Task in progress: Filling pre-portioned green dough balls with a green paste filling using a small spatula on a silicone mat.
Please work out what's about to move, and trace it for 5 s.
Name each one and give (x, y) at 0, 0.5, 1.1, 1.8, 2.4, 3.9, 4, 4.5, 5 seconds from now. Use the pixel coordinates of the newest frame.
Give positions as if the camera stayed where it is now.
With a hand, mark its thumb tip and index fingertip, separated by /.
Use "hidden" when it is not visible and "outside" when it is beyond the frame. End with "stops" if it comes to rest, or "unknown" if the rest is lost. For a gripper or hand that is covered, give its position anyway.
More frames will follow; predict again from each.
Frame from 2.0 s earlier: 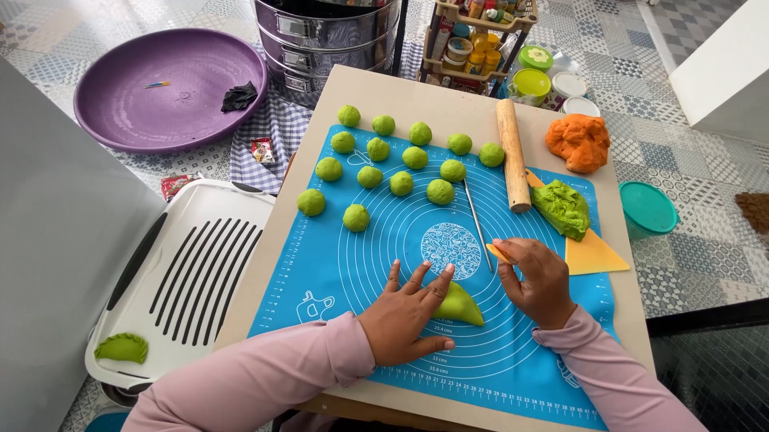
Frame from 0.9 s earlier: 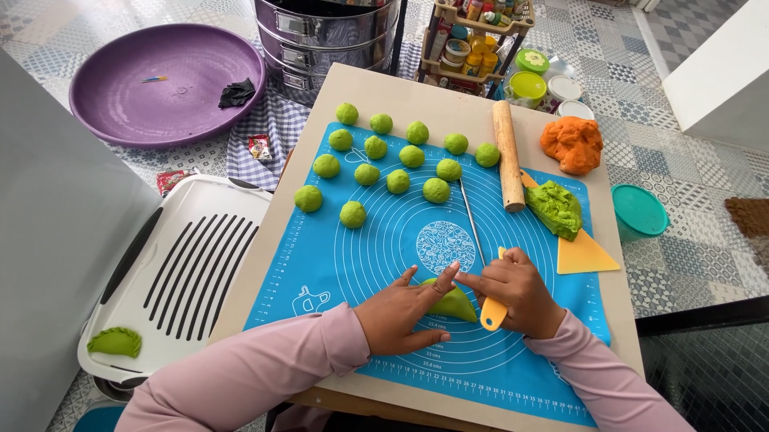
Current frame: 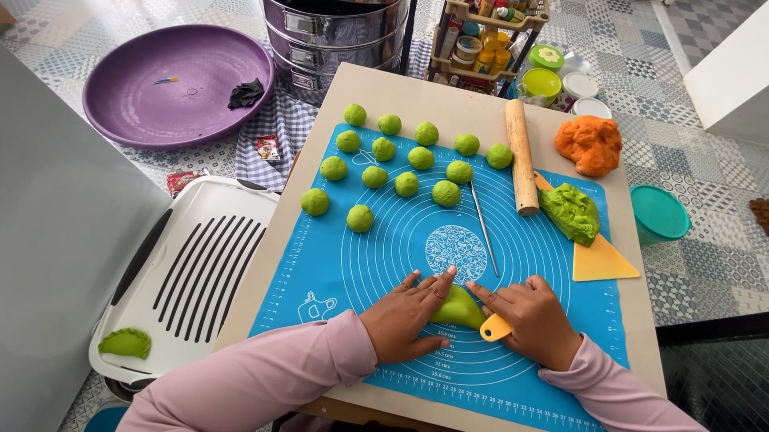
small yellow spatula: (495, 324) (539, 282) (448, 312) (444, 303) (454, 295) (526, 302) (525, 301) (529, 306) (522, 312)
folded green dough dumpling: (458, 308) (427, 309) (427, 309) (427, 309) (427, 309) (461, 315) stops
left hand: (450, 343)/(458, 271) (454, 284)/(433, 213) (417, 233)/(420, 207) (418, 236)/(422, 211) (420, 237)/(424, 213) (457, 335)/(480, 290) (458, 336)/(483, 288) (456, 343)/(488, 288) (456, 345)/(488, 287)
right hand: (482, 312)/(471, 284) (521, 286)/(525, 267) (438, 324)/(455, 291) (428, 313)/(438, 285) (435, 308)/(445, 276) (516, 299)/(526, 267) (516, 299)/(527, 267) (512, 302)/(529, 270) (502, 308)/(518, 276)

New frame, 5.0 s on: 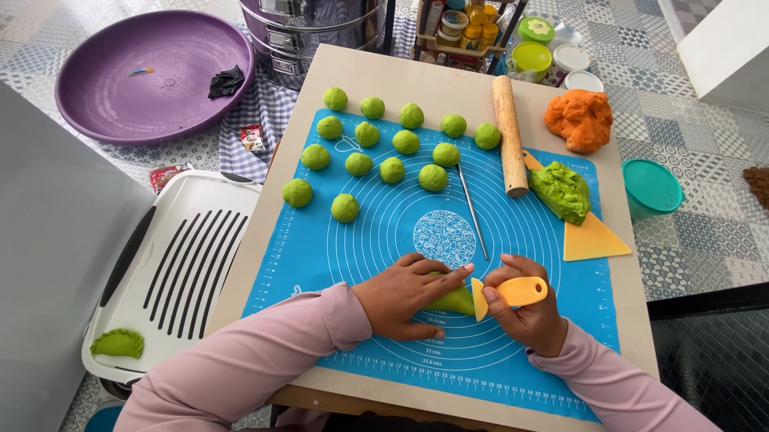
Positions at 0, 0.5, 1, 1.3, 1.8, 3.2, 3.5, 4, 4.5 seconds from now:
small yellow spatula: (511, 294) (505, 294) (505, 291) (511, 293) (501, 300) (496, 293) (507, 284) (488, 286) (481, 277)
left hand: (445, 330)/(476, 270) (446, 326)/(472, 266) (445, 320)/(465, 256) (442, 320)/(457, 262) (436, 319)/(442, 275) stops
right hand: (491, 291)/(506, 258) (485, 291)/(495, 258) (486, 288)/(494, 253) (494, 285)/(501, 258) (481, 295)/(485, 271) (477, 287)/(477, 280) (491, 277)/(491, 261) (473, 283)/(466, 258) (463, 275)/(456, 253)

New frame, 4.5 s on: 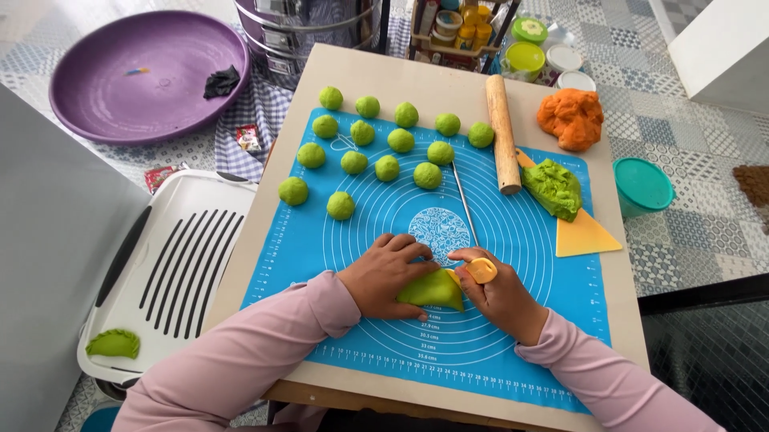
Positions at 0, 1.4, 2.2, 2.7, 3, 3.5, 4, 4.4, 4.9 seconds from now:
small yellow spatula: (475, 272) (465, 262) (459, 259) (456, 262) (457, 263) (466, 256) (461, 264) (456, 267) (436, 249)
green dough trimmings: hidden hidden hidden hidden hidden (441, 249) (429, 265) stops
left hand: (427, 316)/(436, 270) (420, 318)/(429, 265) (420, 320)/(431, 265) (420, 319)/(431, 262) (422, 319)/(434, 259) (423, 318)/(435, 252) (423, 318)/(433, 253) (422, 318)/(431, 259) (421, 319)/(428, 260)
right hand: (457, 270)/(451, 249) (455, 264)/(454, 258) (447, 260)/(447, 260) (447, 264)/(449, 262) (448, 264)/(449, 265) (456, 257)/(463, 251) (449, 265)/(460, 260) (447, 264)/(455, 260) (434, 254)/(438, 251)

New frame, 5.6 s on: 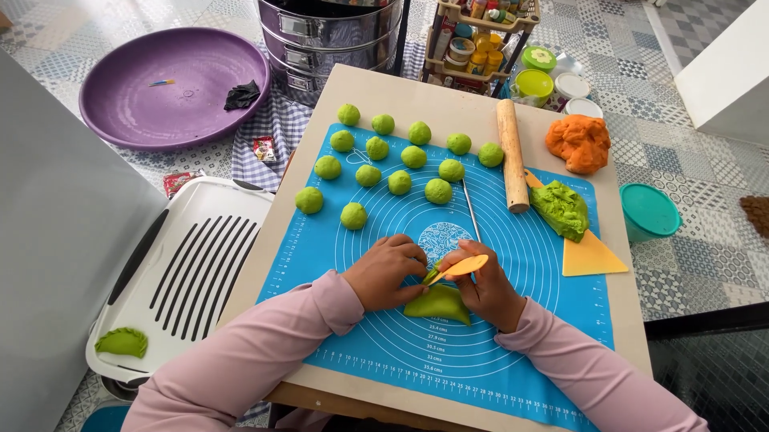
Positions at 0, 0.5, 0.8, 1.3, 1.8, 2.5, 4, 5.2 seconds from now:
small yellow spatula: (459, 268) (458, 265) (448, 271) (440, 271) (452, 262) (476, 271) (488, 262) (420, 276)
green dough trimmings: (433, 275) (427, 264) (432, 257) stops
left hand: (427, 289)/(427, 279) (424, 288)/(417, 280) (422, 286)/(413, 279) (422, 286)/(412, 279) (419, 287)/(413, 279) (415, 290)/(419, 291) (410, 318)/(430, 287) (406, 313)/(410, 300)
right hand: (451, 270)/(458, 241) (437, 288)/(457, 259) (433, 295)/(451, 271) (425, 287)/(440, 273) (433, 267)/(445, 259) (443, 270)/(498, 231) (475, 260)/(509, 231) (426, 290)/(430, 261)

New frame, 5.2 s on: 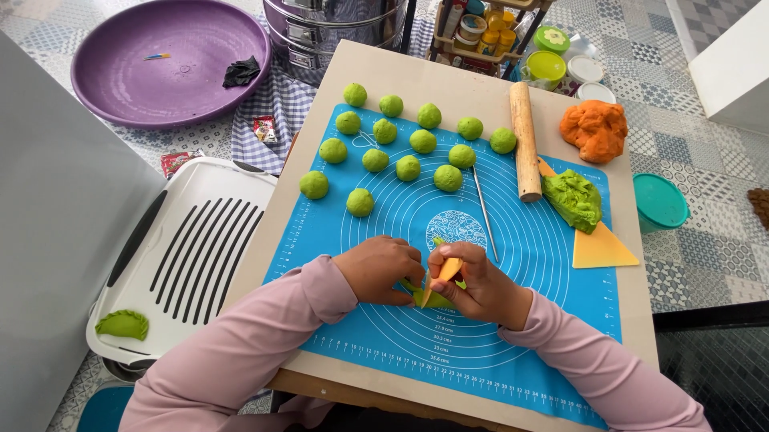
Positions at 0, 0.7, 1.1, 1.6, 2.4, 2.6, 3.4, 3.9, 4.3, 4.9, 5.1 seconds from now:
small yellow spatula: (443, 275) (448, 290) (469, 250) (502, 229) (512, 249) stops
folded green dough dumpling: (433, 296) (426, 299) (450, 295) stops
green dough trimmings: (439, 242) (439, 242) (444, 247) (450, 252) (442, 254) (441, 257) (435, 258) hidden hidden hidden hidden
left hand: (411, 302)/(416, 289) (418, 305)/(419, 290) (413, 299)/(416, 284) (431, 267)/(440, 250) (420, 259)/(438, 241) (420, 255)/(432, 241) (421, 256)/(433, 250) (423, 257)/(434, 248) (424, 257)/(435, 249) (427, 250)/(437, 247) (446, 273)/(445, 268)
right hand: (434, 281)/(439, 251) (421, 291)/(426, 272) (440, 249)/(457, 219) (486, 235)/(469, 190) (446, 244)/(439, 245) (439, 261)/(429, 244) (425, 262)/(423, 251) (428, 252)/(418, 244) (428, 256)/(418, 249) (495, 201)/(481, 207) (504, 192)/(498, 193)

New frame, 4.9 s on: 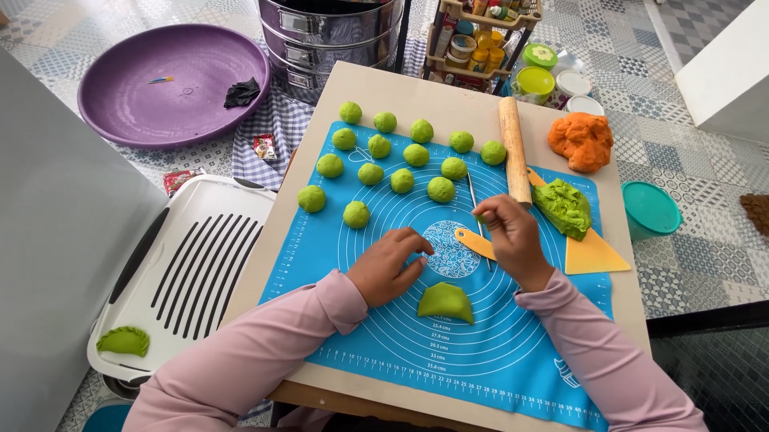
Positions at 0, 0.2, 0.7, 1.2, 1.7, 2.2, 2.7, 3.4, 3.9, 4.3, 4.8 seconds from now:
folded green dough dumpling: (445, 302) (445, 302) (445, 303) (445, 305) (447, 278) (460, 268) (450, 265) (450, 262) (453, 266) (454, 266) (459, 272)
left hand: (422, 258)/(432, 255) (440, 280)/(440, 276) (439, 281)/(441, 280) (434, 263)/(440, 262) (462, 298)/(467, 278) (477, 286)/(474, 262) (468, 281)/(467, 259) (465, 277)/(462, 249) (465, 283)/(464, 249) (466, 283)/(463, 244) (471, 289)/(462, 239)
right hand: (486, 210)/(473, 216) (495, 201)/(490, 202) (441, 279)/(445, 280) (436, 285)/(441, 289) (460, 261)/(454, 263) (480, 257)/(477, 262) (474, 258)/(466, 260) (475, 260)/(465, 258) (479, 260)/(474, 269) (483, 258)/(472, 247) (490, 260)/(472, 240)

